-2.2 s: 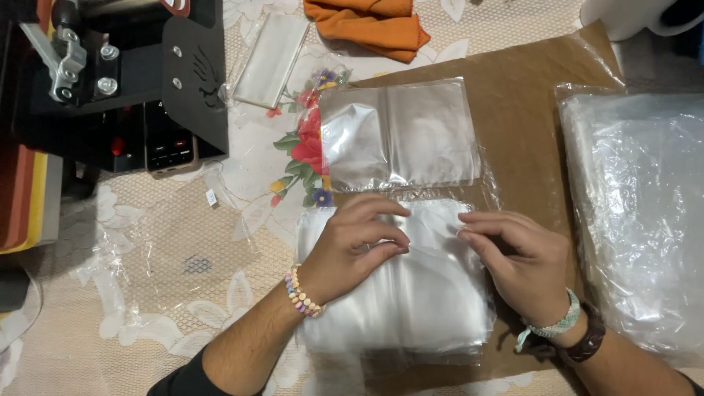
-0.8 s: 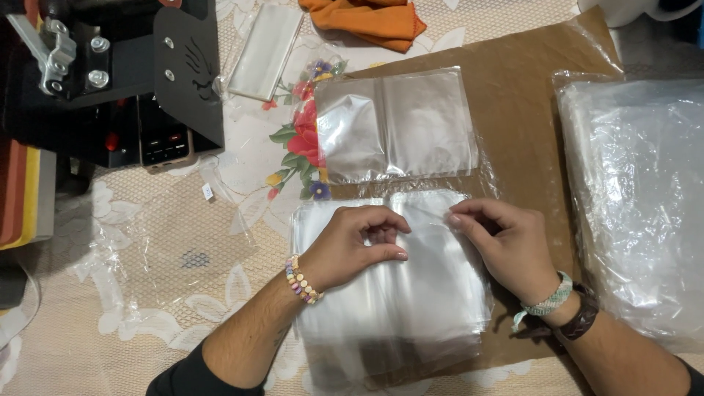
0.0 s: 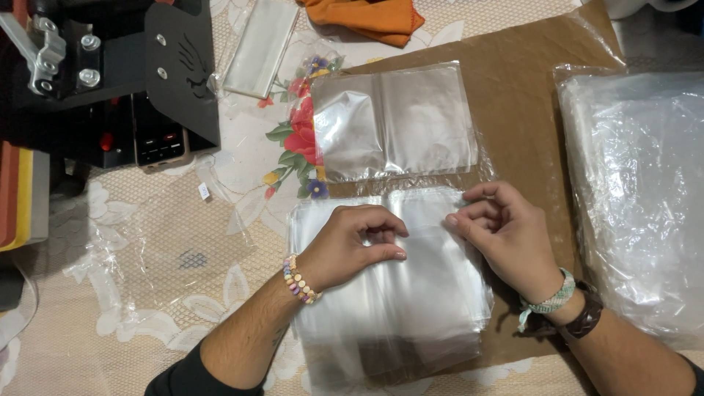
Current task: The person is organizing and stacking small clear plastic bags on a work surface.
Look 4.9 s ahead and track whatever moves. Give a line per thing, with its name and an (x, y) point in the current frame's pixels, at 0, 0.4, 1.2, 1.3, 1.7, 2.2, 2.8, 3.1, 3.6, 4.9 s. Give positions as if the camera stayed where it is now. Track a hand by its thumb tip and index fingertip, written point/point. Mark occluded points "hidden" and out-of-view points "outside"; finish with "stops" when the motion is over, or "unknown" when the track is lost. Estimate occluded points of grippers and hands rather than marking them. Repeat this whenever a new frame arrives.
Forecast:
left hand: (407, 257)/(407, 234) (406, 258)/(407, 233) (408, 257)/(408, 239) (407, 257)/(407, 239) (408, 253)/(401, 235) (398, 229)/(402, 232) (404, 237)/(411, 229) (407, 246)/(405, 245) (396, 232)/(399, 219) (397, 224)/(390, 217)
right hand: (452, 218)/(465, 194) (450, 222)/(448, 205) (451, 225)/(474, 168) (452, 224)/(461, 180) (443, 263)/(452, 238) (452, 233)/(442, 218) (451, 239)/(461, 214) (438, 253)/(447, 213) (435, 250)/(436, 244) (434, 262)/(442, 239)

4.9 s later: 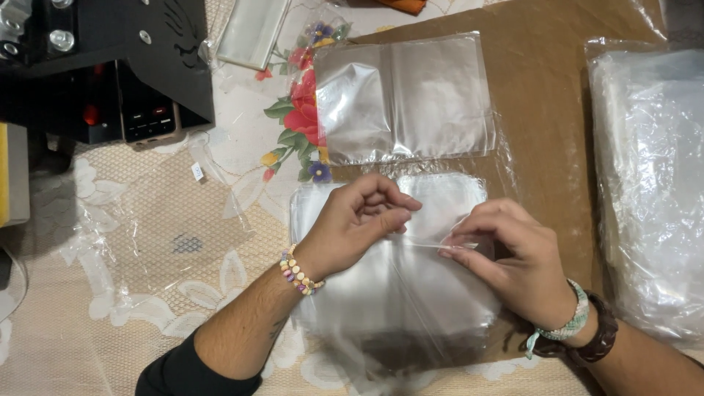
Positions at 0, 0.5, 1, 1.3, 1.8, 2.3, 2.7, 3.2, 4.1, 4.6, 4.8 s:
bunch of small clear plastic bags: (394, 288) (393, 287) (392, 330) (388, 329) (396, 291) (395, 333) (391, 323) (394, 292) (393, 300) (383, 343) (385, 334)
left hand: (407, 215)/(399, 206) (407, 222)/(370, 201) (418, 247)/(406, 188) (403, 226)/(399, 176) (400, 212)/(395, 208) (416, 247)/(401, 195) (392, 208)/(392, 188) (402, 214)/(395, 212) (402, 246)/(414, 245) (383, 255)/(401, 266) (406, 246)/(402, 186)
right hand: (445, 256)/(455, 232) (450, 246)/(449, 240) (450, 306)/(444, 307) (443, 295)/(436, 275) (449, 258)/(454, 246) (451, 324)/(442, 309) (443, 286)/(445, 258) (461, 249)/(463, 235) (455, 271)/(451, 262) (459, 335)/(443, 327) (465, 335)/(444, 318)

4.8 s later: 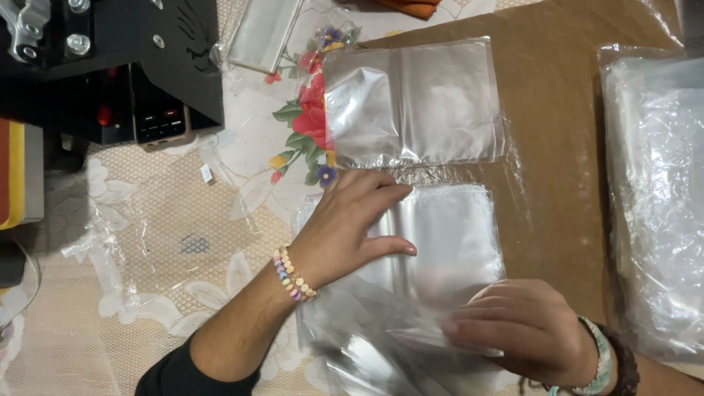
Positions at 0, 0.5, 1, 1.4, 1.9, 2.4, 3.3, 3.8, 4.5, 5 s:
bunch of small clear plastic bags: (391, 341) (400, 325) (404, 301) (398, 319) (392, 342) (401, 366) (393, 330) (402, 304) (384, 371) (391, 359)
left hand: (413, 252)/(410, 191) (389, 194)/(395, 196) (398, 207)/(404, 206) (412, 262)/(415, 222) (391, 267)/(386, 257) (284, 388)/(324, 376) (374, 191)/(385, 190) (390, 222)/(386, 205) (347, 294)/(414, 265) (400, 225)/(399, 196)
right hand: (472, 344)/(451, 326) (448, 311)/(446, 301) (460, 272)/(457, 258) (454, 308)/(449, 301) (476, 339)/(447, 330) (494, 377)/(463, 362) (454, 321)/(461, 240) (459, 282)/(453, 270) (476, 345)/(467, 347) (482, 362)/(458, 362)

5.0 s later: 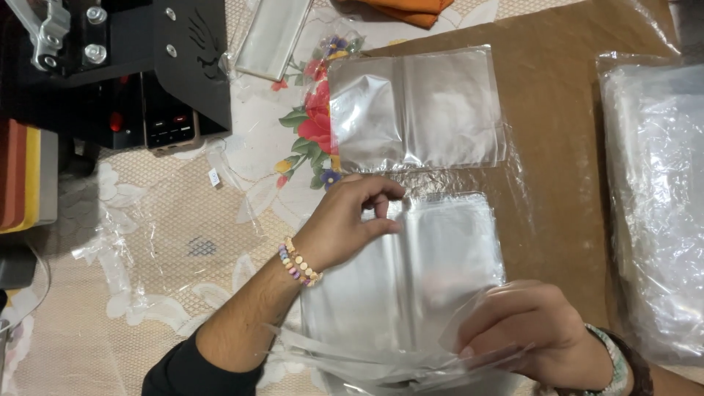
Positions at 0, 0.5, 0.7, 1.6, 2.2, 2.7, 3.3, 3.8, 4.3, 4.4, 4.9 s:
bunch of small clear plastic bags: (396, 361) (403, 301) (409, 302) (406, 295) (454, 286) (440, 278) (441, 215) (437, 113) (415, 83) (416, 83) (394, 112)
left hand: (404, 230)/(403, 201) (392, 228)/(397, 222) (397, 227)/(409, 237) (390, 276)/(434, 273) (382, 350)/(416, 269) (391, 320)/(362, 257) (352, 257)/(345, 231) (382, 182)/(341, 72) (308, 181)/(275, 137) (305, 172)/(276, 136) (342, 170)/(303, 123)
right hand: (486, 363)/(463, 364) (465, 291)/(484, 205) (465, 275)/(482, 199) (464, 311)/(453, 262) (469, 314)/(476, 287) (489, 304)/(491, 274) (518, 234)/(506, 206) (391, 63)/(411, 67) (336, 113)/(346, 118) (339, 112)/(345, 120) (401, 92)/(395, 48)

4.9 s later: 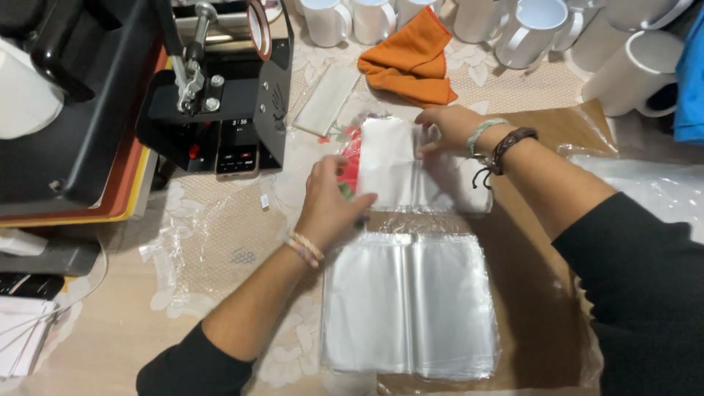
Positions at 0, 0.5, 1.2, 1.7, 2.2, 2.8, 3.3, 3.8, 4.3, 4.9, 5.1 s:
bunch of small clear plastic bags: (416, 167) (424, 174) (427, 178) (434, 117) (448, 161) (424, 163) (432, 166) stops
thin pile of small clear plastic bags: hidden hidden hidden (437, 138) (448, 164) (424, 165) (432, 167) stops
left hand: (375, 203)/(350, 166) (420, 222)/(406, 186) (425, 222)/(404, 189) (334, 149)/(314, 121) (404, 164)/(400, 167) (372, 166)/(357, 130) (433, 367)/(433, 302) (455, 368)/(445, 309) (438, 318)/(446, 312) (428, 323)/(463, 321) (438, 321)/(457, 317)
right hand: (421, 155)/(419, 124) (402, 150)/(422, 120) (409, 152)/(418, 135) (451, 82)/(461, 87) (482, 143)/(500, 167) (520, 178)/(572, 166) (445, 367)/(441, 309) (472, 346)/(456, 324) (499, 305)/(515, 282) (483, 334)/(474, 325) (480, 328)/(468, 323)

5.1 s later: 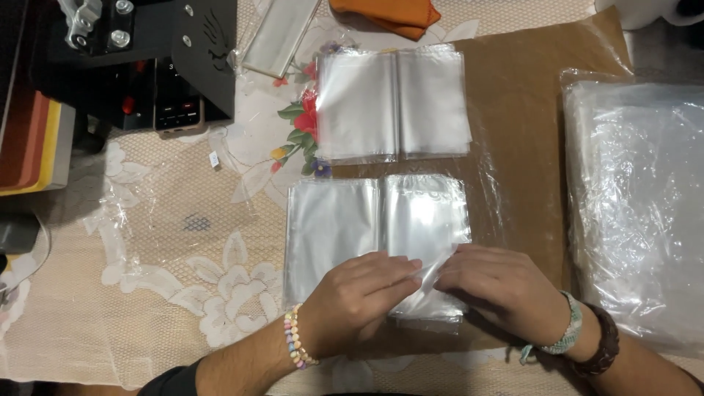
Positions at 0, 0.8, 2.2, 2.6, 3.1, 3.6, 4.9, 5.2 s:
left hand: (397, 288)/(419, 282) (405, 297)/(397, 298) (383, 271)/(393, 255) (365, 273)/(415, 253) (399, 291)/(404, 286) (372, 271)/(397, 237) (391, 276)/(411, 267) (406, 303)/(404, 278)
right hand: (445, 293)/(433, 287) (437, 283)/(446, 274) (456, 287)/(454, 277) (449, 288)/(429, 278) (441, 275)/(434, 267) (444, 285)/(424, 268) (444, 288)/(436, 276) (440, 280)/(435, 272)

